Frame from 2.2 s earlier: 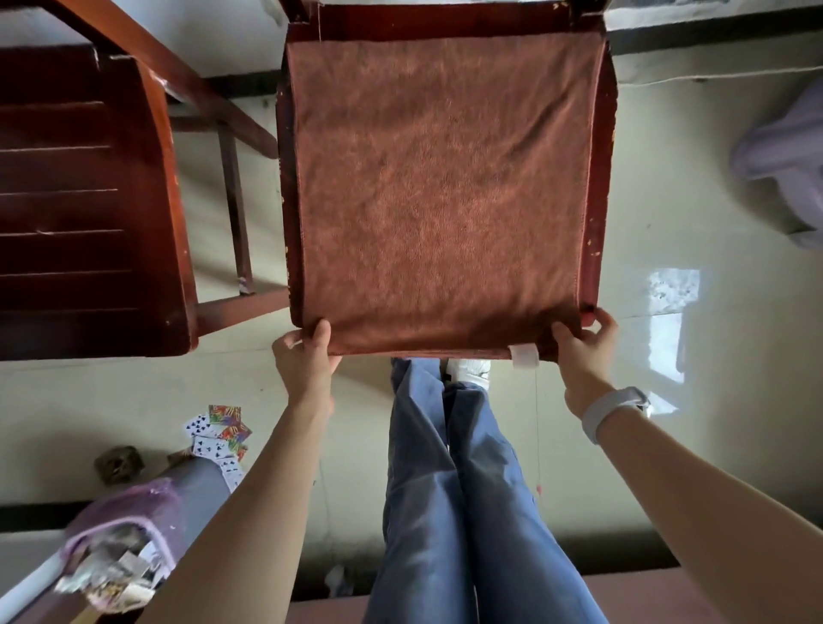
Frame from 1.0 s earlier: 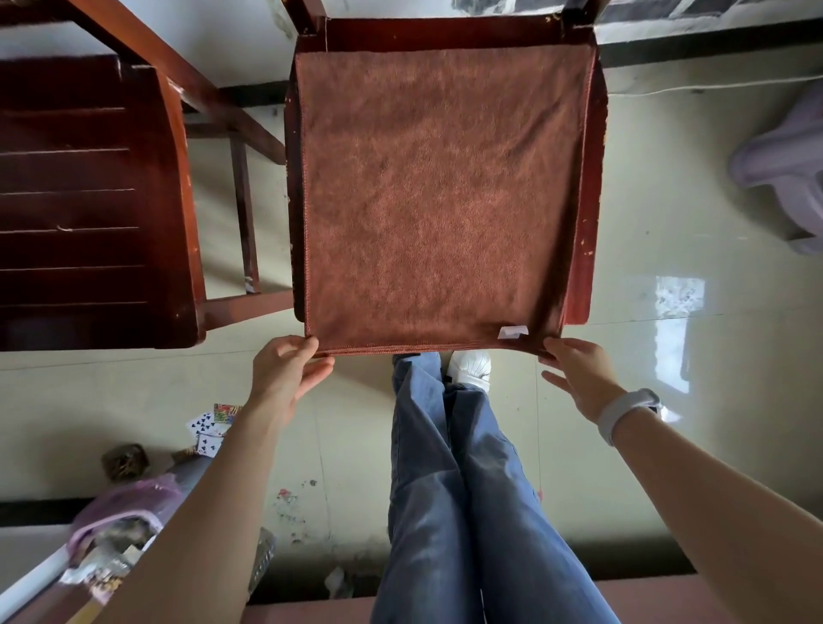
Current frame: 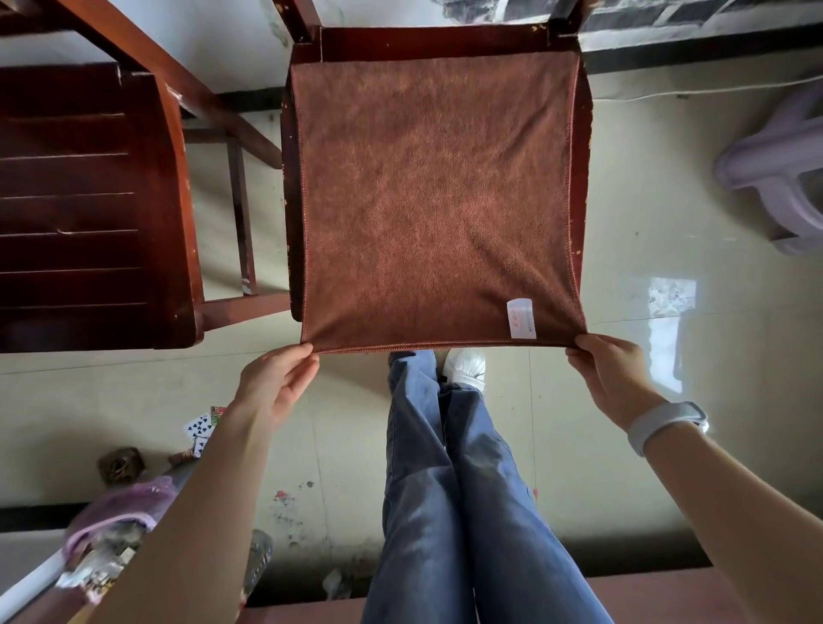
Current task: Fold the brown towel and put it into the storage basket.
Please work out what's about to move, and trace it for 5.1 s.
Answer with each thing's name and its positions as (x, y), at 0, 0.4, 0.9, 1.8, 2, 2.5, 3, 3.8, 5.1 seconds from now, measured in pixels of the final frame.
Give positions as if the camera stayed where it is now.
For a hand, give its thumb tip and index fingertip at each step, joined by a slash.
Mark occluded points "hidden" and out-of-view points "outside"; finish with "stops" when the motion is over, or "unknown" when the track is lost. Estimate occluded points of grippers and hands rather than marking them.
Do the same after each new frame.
brown towel: (437, 206) (440, 200) (504, 50) outside hidden (566, 453) (589, 469) (427, 198) (429, 201)
left hand: (311, 349)/(311, 347) (294, 332)/(285, 332) (68, 70)/outside unknown
right hand: (573, 340)/(576, 346) (599, 317)/(594, 319) outside unknown

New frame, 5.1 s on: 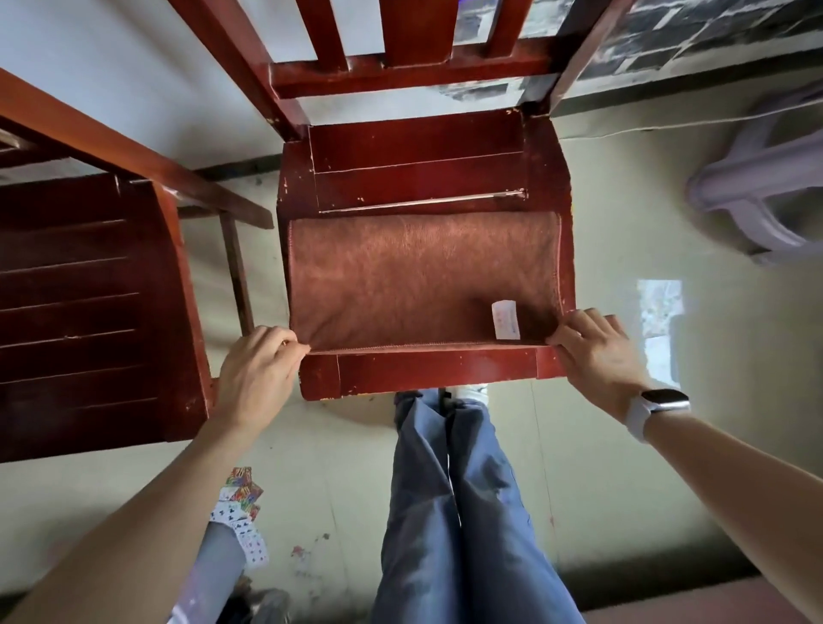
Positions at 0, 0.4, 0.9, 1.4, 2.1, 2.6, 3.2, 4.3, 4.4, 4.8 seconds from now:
brown towel: (427, 282) (427, 286) (426, 284) (425, 283) (425, 286) (403, 281) (358, 287) (352, 283) (352, 283) (362, 282)
left hand: (296, 351)/(301, 350) (291, 362)/(306, 358) (365, 303)/(360, 270) (384, 272)/(357, 227) (418, 326)/(392, 285) (384, 294)/(380, 289) (315, 309)/(327, 320) (359, 315)/(322, 286) (356, 314)/(323, 286) (307, 272)/(284, 258)
right hand: (559, 337)/(557, 340) (561, 352)/(550, 352) (487, 307)/(480, 281) (455, 267)/(452, 228) (536, 289)/(534, 298) (479, 257)/(482, 243) (342, 209)/(349, 204) (363, 287)/(339, 256) (361, 284)/(342, 255) (400, 274)/(422, 278)

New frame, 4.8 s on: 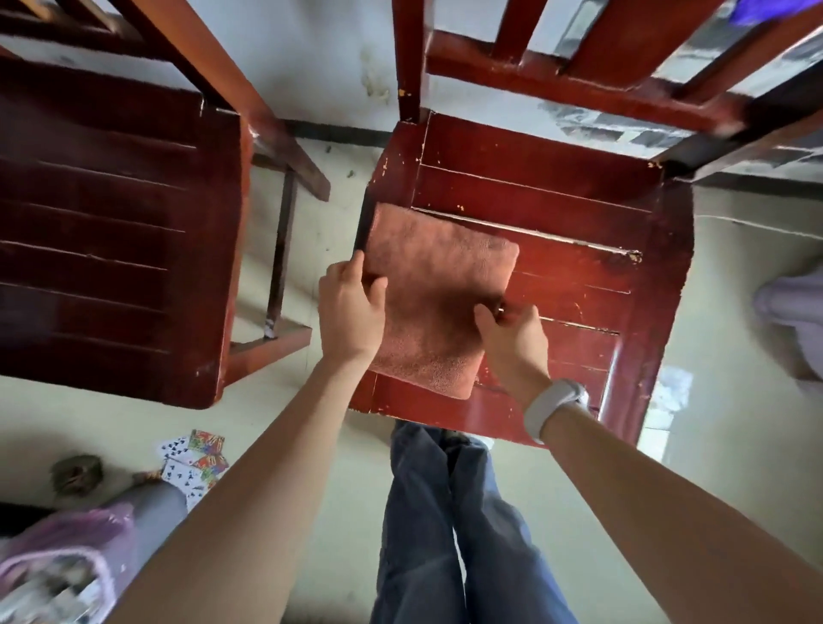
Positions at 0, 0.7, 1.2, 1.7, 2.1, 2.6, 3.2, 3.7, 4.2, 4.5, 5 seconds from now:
brown towel: (435, 299) (452, 317) (489, 326) (510, 339) (730, 457) outside outside outside outside outside outside
left hand: (380, 269)/(357, 246) (415, 287)/(389, 270) (437, 308)/(411, 294) (472, 307)/(448, 272) (678, 385)/(655, 326) outside unknown
right hand: (481, 303)/(499, 314) (508, 323)/(516, 321) (535, 334)/(559, 328) (557, 351)/(568, 335) (795, 483)/(822, 460) outside unknown

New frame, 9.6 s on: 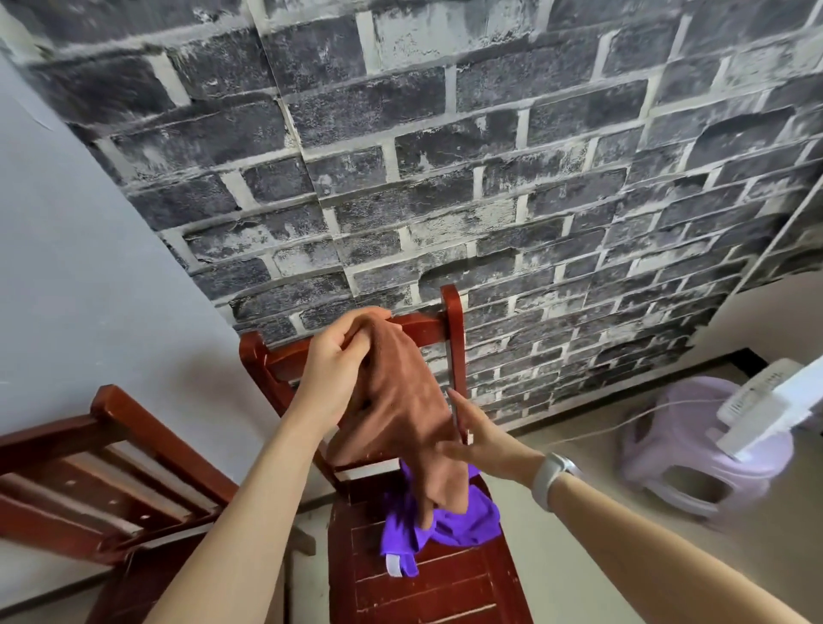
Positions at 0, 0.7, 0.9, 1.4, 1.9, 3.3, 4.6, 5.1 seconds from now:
brown towel: (401, 412) (466, 452) (459, 440) (451, 440) (475, 509) outside outside outside
left hand: (371, 325)/(397, 312) (442, 446)/(442, 450) (443, 430)/(444, 431) (374, 390)/(369, 388) (370, 469)/(365, 467) outside outside outside
right hand: (436, 448)/(445, 393) (462, 387)/(462, 384) (471, 380)/(462, 376) (542, 353)/(548, 356) (548, 482)/(537, 482) outside (256, 611)/(271, 596) outside

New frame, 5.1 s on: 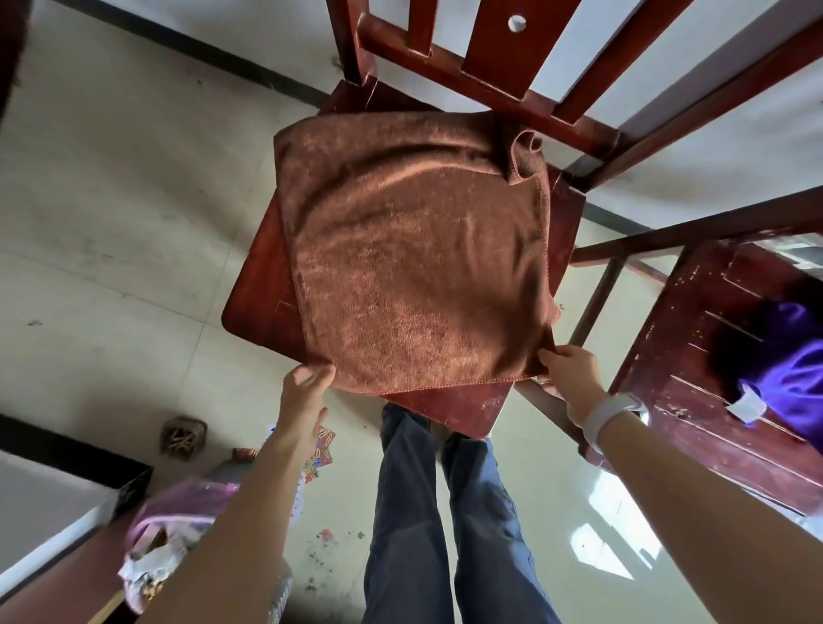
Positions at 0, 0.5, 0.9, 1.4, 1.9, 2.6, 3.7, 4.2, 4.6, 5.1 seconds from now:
brown towel: (418, 255) (423, 251) (419, 245) (426, 244) (521, 268) outside (454, 478) (419, 246) (421, 262) (419, 296)
left hand: (333, 364)/(329, 366) (257, 290)/(269, 289) (342, 368)/(342, 368) (316, 364)/(315, 365) (181, 264)/(206, 270) unknown
right hand: (543, 356)/(535, 359) (615, 210)/(611, 204) (553, 307)/(551, 308) (589, 304)/(586, 311) (818, 240)/outside unknown

